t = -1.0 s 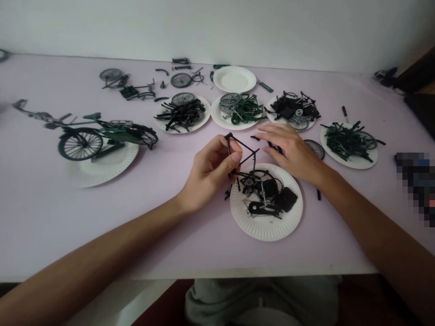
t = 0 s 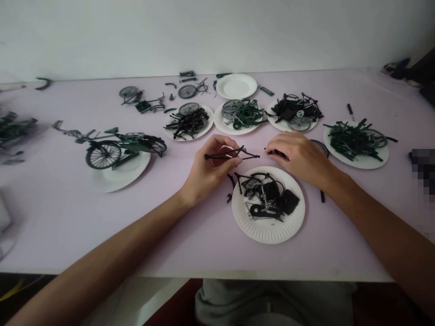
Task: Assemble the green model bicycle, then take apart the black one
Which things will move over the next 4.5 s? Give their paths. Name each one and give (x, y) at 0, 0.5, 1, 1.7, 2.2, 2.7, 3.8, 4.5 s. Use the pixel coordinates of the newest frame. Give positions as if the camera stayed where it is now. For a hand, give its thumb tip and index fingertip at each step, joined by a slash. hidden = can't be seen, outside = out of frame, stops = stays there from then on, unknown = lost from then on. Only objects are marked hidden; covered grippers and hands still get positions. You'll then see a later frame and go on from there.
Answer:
black model bicycle frame: (232, 155) (239, 153) (242, 167) (240, 168) (241, 171) (241, 170) (241, 172) (237, 202)
small black bicycle saddle: (268, 149) hidden hidden (268, 172) (267, 177) (267, 177) (267, 179) (265, 194)
left hand: (247, 161)/(233, 149) (242, 158)/(237, 154) (239, 159)/(240, 159) (242, 161)/(240, 161) (243, 165)/(243, 167) (240, 164)/(243, 166) (241, 166)/(243, 169) (247, 190)/(258, 190)
right hand: (270, 154)/(263, 156) (268, 163)/(266, 162) (266, 166)/(260, 162) (263, 180)/(265, 171) (265, 187)/(257, 168) (266, 184)/(259, 167) (264, 186)/(261, 176) (262, 202)/(264, 193)

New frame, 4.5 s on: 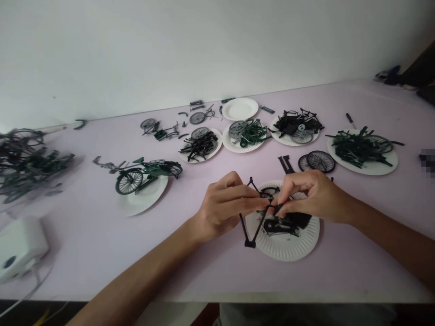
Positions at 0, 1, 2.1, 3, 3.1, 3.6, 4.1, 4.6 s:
black model bicycle frame: (253, 217) (256, 216) (260, 217) (257, 215) (258, 218) (258, 223) (268, 203) (294, 172)
small black bicycle saddle: (278, 208) (279, 205) (277, 196) (264, 195) (264, 196) (264, 200) (270, 182) (296, 148)
left hand: (261, 206)/(271, 205) (260, 202)/(273, 201) (267, 217)/(281, 195) (270, 209)/(268, 191) (271, 211)/(268, 192) (274, 215)/(269, 196) (263, 205)/(264, 185) (260, 198)/(261, 196)
right hand: (277, 216)/(277, 207) (278, 211)/(280, 203) (273, 209)/(264, 186) (268, 204)/(264, 199) (264, 206)/(266, 201) (263, 211)/(268, 207) (278, 190)/(271, 188) (303, 159)/(294, 151)

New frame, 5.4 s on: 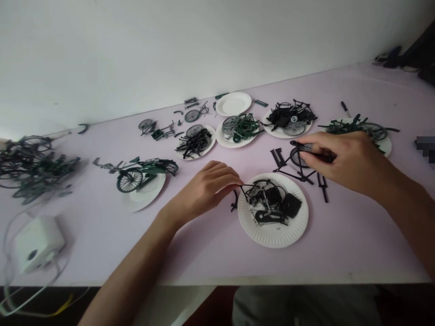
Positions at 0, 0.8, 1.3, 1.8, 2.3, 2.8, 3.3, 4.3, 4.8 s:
black model bicycle frame: (294, 164) (292, 164) (302, 148) (306, 146) (306, 151) (314, 187) (299, 179) (298, 170) (296, 168)
small black bicycle saddle: (296, 144) (295, 143) (307, 128) (307, 127) (304, 133) hidden hidden hidden hidden
curved black mudguard: hidden hidden hidden hidden hidden (258, 186) (261, 183) (241, 184) (254, 192)
thin black V-shaped strut: (244, 188) (241, 178) (244, 174) stops
small silver handlebar: hidden hidden (266, 200) (262, 192) (236, 170) (237, 167) stops
left hand: (240, 189)/(245, 187) (241, 183)/(242, 175) (258, 207)/(262, 198) (247, 197)/(259, 194) (229, 172)/(233, 170) (249, 194)/(256, 184) (262, 214)/(266, 186) (237, 189)/(242, 185) (244, 196)/(253, 201)
right hand: (304, 153)/(293, 144) (302, 152)/(294, 143) (312, 138)/(304, 132) (314, 137)/(305, 125) (310, 142)/(301, 135) (297, 160)/(291, 165) (289, 159)/(285, 164) (296, 147)/(297, 157) (295, 152)/(293, 158)

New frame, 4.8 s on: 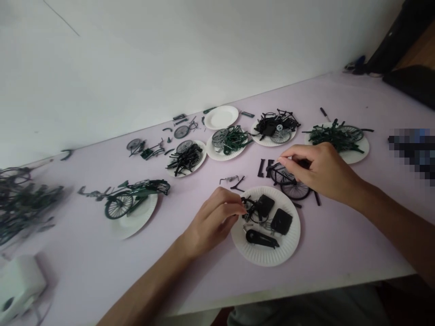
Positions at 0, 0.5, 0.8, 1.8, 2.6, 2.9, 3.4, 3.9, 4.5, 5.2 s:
black model bicycle frame: (284, 176) (270, 179) (255, 200) (249, 198) (251, 192) (252, 188) (252, 190) (268, 177) (251, 179) (260, 169)
small black bicycle saddle: hidden (252, 167) (240, 187) (236, 194) (243, 189) (242, 187) (240, 186) (249, 166) (245, 163) (252, 156)
curved black mudguard: (246, 204) (239, 201) (233, 208) (236, 209) (240, 246) (300, 264) (300, 264) (333, 234) (197, 174) (214, 196)
left hand: (237, 209)/(246, 214) (230, 226)/(237, 235) (220, 234)/(219, 260) unknown
right hand: (281, 160)/(281, 166) (267, 174)/(262, 177) (260, 205)/(258, 211) (262, 205)/(263, 214) (263, 200)/(270, 210) (265, 199)/(272, 210) (259, 203)/(261, 205) (275, 173)/(259, 170) (266, 172)/(258, 170) (268, 161)/(264, 161)

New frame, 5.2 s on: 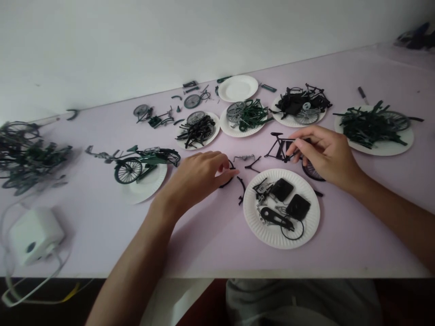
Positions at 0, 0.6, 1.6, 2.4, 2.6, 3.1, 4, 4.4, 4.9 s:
black model bicycle frame: (283, 150) (281, 153) (266, 176) (274, 177) (278, 179) (291, 161) (299, 150) (289, 166) (283, 176)
small black bicycle saddle: (277, 134) (276, 136) (259, 157) (262, 162) (265, 165) (277, 150) (292, 129) (276, 152) (268, 165)
curved black mudguard: (229, 173) (216, 153) (248, 163) (253, 178) (256, 181) (263, 159) (268, 139) (267, 163) (263, 182)
left hand: (237, 170)/(225, 173) (227, 154)/(225, 151) (249, 169)/(256, 170) (264, 180)/(260, 173) (267, 183)/(262, 177) (267, 180)/(254, 163) (261, 191)/(275, 186) (256, 179)/(264, 184) (256, 176)/(269, 176)
right hand: (295, 142)/(290, 141) (298, 144)/(292, 143) (281, 165)/(271, 165) (275, 181)/(270, 171) (271, 192)/(269, 176) (278, 173)/(280, 162) (285, 156)/(292, 144) (277, 175)/(281, 161) (274, 192)/(273, 176)

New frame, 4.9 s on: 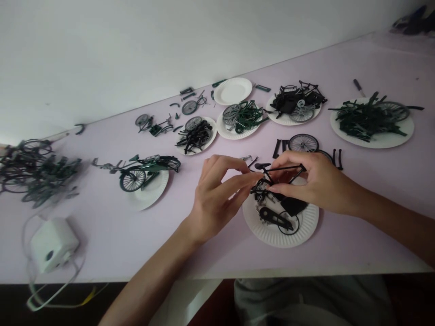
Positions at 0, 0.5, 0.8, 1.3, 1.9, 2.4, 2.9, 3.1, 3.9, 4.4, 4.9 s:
black model bicycle frame: (278, 176) (279, 177) (279, 176) (279, 180) (277, 185) (278, 188) (278, 184) (279, 183) (279, 182) (282, 186) (283, 188)
small black bicycle saddle: (262, 166) (262, 168) (262, 166) (261, 173) (258, 182) (260, 187) (263, 173) (265, 170) (265, 169) (275, 174) (273, 174)
curved black mudguard: (257, 183) (256, 180) (256, 180) (250, 182) (248, 187) (248, 188) (248, 182) (249, 180) (251, 181) (254, 187) (254, 190)
left hand: (251, 178)/(262, 176) (247, 176)/(255, 180) (249, 178)/(256, 180) (263, 193)/(252, 176) (267, 193)/(259, 186) (271, 196)/(260, 188) (268, 194)/(259, 179) (263, 182)/(264, 180) (262, 184)/(269, 174) (270, 190)/(277, 179) (265, 188)/(276, 183)
right hand: (270, 192)/(269, 176) (269, 195)/(264, 177) (270, 194)/(265, 175) (271, 192)/(262, 179) (271, 196)/(264, 187) (269, 196)/(268, 194) (270, 183)/(267, 188) (271, 182)/(269, 188) (270, 182)/(266, 184) (271, 193)/(272, 195) (271, 198)/(271, 196)

